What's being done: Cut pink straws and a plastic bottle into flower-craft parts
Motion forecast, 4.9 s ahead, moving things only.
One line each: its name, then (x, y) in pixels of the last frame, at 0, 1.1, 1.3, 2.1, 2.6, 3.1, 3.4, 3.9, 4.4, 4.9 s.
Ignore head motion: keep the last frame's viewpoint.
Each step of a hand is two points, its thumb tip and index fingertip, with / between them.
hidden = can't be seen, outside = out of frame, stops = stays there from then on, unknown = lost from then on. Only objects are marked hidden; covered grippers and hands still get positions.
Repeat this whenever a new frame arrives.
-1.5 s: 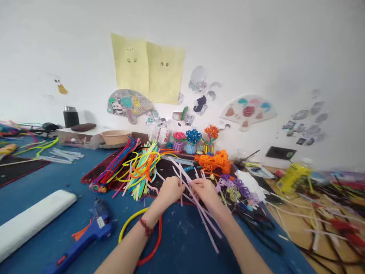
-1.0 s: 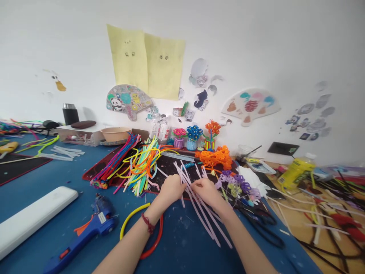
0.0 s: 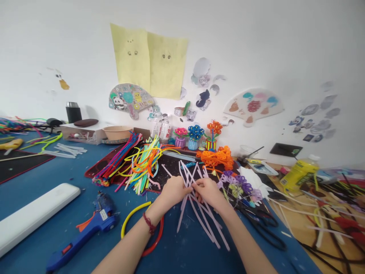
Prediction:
bundle of pale pink pipe cleaners: (193, 195) (183, 187) (184, 186) (191, 191) (187, 189) (200, 169) (210, 172) (216, 169) (220, 168) (208, 162)
short pale pink pipe cleaner: hidden hidden hidden hidden (172, 174) (182, 163) (178, 161) (183, 167) (184, 169) (171, 163)
pair of long pale pink pipe cleaners: (205, 218) (196, 208) stops
left hand: (190, 189)/(183, 191) (179, 184)/(172, 194) (171, 179)/(170, 185) (184, 189)/(184, 197) (171, 173)/(171, 177) (192, 162)/(189, 169) (193, 161)/(189, 168) (197, 169)/(192, 176) (199, 171)/(193, 179) (186, 160)/(180, 168)
right hand: (194, 186)/(194, 192) (182, 190)/(189, 191) (186, 195)/(187, 195) (185, 179)/(184, 192) (185, 195)/(190, 197) (196, 168)/(194, 171) (199, 168)/(196, 168) (206, 162)/(202, 163) (207, 164)/(208, 174) (193, 153)/(199, 175)

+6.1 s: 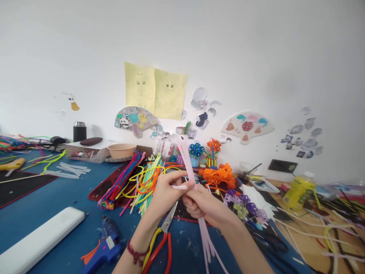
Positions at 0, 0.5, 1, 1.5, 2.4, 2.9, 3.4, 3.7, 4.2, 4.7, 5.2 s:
bundle of pale pink pipe cleaners: (194, 190) (194, 205) (196, 200) (197, 200) (203, 197) (197, 206) (195, 202) (195, 202) (195, 202) (196, 204) (195, 201)
short pale pink pipe cleaner: (178, 187) (170, 179) (156, 175) (155, 174) (182, 174) (182, 173) hidden hidden hidden hidden hidden
left hand: (193, 181)/(192, 178) (187, 175)/(182, 187) (176, 170)/(173, 176) (177, 169)/(175, 174) (186, 174)/(188, 180) (187, 174)/(187, 184) (187, 176)/(187, 182) (189, 175)/(188, 181) (192, 179)/(189, 190) (192, 178)/(190, 190) (182, 172)/(179, 181)
right hand: (178, 189)/(192, 205) (187, 189)/(186, 203) (193, 196)/(197, 211) (193, 196)/(192, 210) (198, 182)/(196, 194) (191, 186)/(189, 200) (191, 188)/(190, 202) (191, 188)/(193, 203) (190, 190)/(193, 205) (191, 190)/(190, 206) (191, 197)/(188, 207)

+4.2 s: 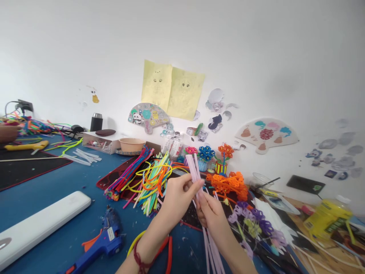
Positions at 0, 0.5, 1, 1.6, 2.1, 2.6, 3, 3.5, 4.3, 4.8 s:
bundle of pale pink pipe cleaners: (204, 207) (205, 209) (204, 205) (203, 204) (203, 201) (201, 201) (201, 200) (220, 186) (224, 187) (227, 187)
scissors with red and yellow handles: (165, 236) (165, 236) (165, 236) (165, 236) (165, 236) (165, 236) (165, 236) (165, 236) (170, 233) (181, 223)
left hand: (203, 182)/(198, 193) (203, 181)/(199, 193) (193, 172)/(187, 181) (193, 172)/(187, 182) (193, 172)/(187, 180) (192, 172)/(187, 181) (193, 171)/(186, 182) (194, 197)/(185, 208) (166, 256)/(160, 252) (192, 234)/(179, 221)
right hand: (199, 193)/(201, 210) (201, 193)/(198, 210) (200, 201)/(195, 211) (201, 199)/(199, 213) (199, 198)/(200, 214) (201, 196)/(203, 213) (200, 196)/(206, 213) (219, 184)/(217, 196) (225, 183)/(220, 196) (227, 184)/(222, 196)

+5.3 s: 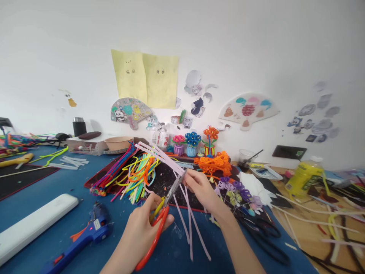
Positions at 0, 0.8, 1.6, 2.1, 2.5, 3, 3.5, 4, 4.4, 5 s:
bundle of pale pink pipe cleaners: (184, 174) (182, 178) (210, 198) (209, 200) (200, 203) (175, 206) (177, 202) (205, 183) (216, 194) (224, 192)
scissors with red and yellow handles: (164, 208) (163, 209) (180, 206) (144, 199) (138, 220) (128, 219) (129, 219) (131, 218) (134, 218) (135, 217)
bunch of short pale pink pipe cleaner pieces: hidden hidden (157, 199) (157, 199) (157, 199) (143, 204) (142, 200) (168, 183) (204, 194) (188, 186)
left hand: (169, 213)/(163, 209) (170, 211)/(157, 218) (188, 204)/(180, 223) (156, 202)/(146, 213) (138, 228)/(131, 237) (132, 227)/(126, 234) (132, 227)/(126, 233) (136, 226)/(128, 231) (137, 227)/(128, 230) (139, 228)/(129, 231)
right hand: (183, 174)/(188, 187) (180, 178)/(185, 189) (191, 181)/(197, 187) (193, 179)/(191, 177) (182, 187)/(180, 189) (155, 201)/(161, 197) (161, 193)/(165, 192) (189, 165)/(188, 166) (204, 185)/(203, 176) (216, 169)/(215, 159)

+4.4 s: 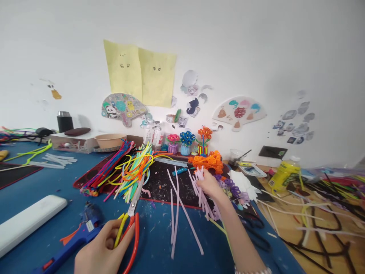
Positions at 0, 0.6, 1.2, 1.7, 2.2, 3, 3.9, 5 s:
bundle of pale pink pipe cleaners: (209, 190) (214, 188) (196, 196) stops
pair of long pale pink pipe cleaners: (180, 204) (180, 204) (179, 205) (186, 202) (182, 196) (175, 197) (171, 192) (172, 189)
scissors with red and yellow handles: (130, 216) (131, 215) (134, 216) (138, 219) (142, 222) (144, 224) stops
bunch of short pale pink pipe cleaner pieces: (202, 190) (188, 183) stops
left hand: (134, 225)/(124, 229) (135, 226)/(124, 230) (137, 227)/(127, 230) (137, 232)/(130, 228) (142, 226)/(137, 229) (169, 168)/(165, 180) (164, 165)/(163, 178) (163, 164)/(163, 171)
right hand: (198, 182)/(197, 173) (209, 167)/(208, 158) (177, 189)/(181, 192) (183, 194)/(183, 196) (177, 176)/(178, 183) (171, 189)/(168, 198) (170, 185)/(170, 195) (172, 185)/(170, 193)

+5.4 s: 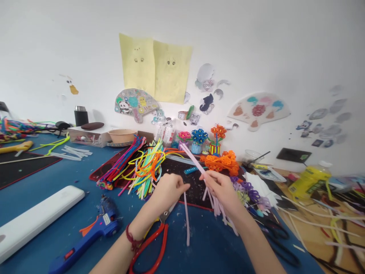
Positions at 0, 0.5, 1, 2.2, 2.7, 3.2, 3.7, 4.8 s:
short pale pink pipe cleaner: (186, 216) (192, 206) (188, 173) (185, 169) stops
pair of long pale pink pipe cleaners: (209, 183) (212, 184) (204, 187) stops
left hand: (190, 184)/(183, 192) (190, 202)/(192, 206) (191, 168)/(185, 172) (188, 167)/(183, 171) (193, 169)/(189, 178) (188, 165)/(184, 173) (187, 164)/(183, 173) (194, 171)/(188, 178)
right hand: (202, 174)/(200, 181) (206, 172)/(202, 179) (195, 178)/(194, 188) (195, 180)/(193, 190) (193, 183)/(189, 192) (192, 189)/(192, 194) stops

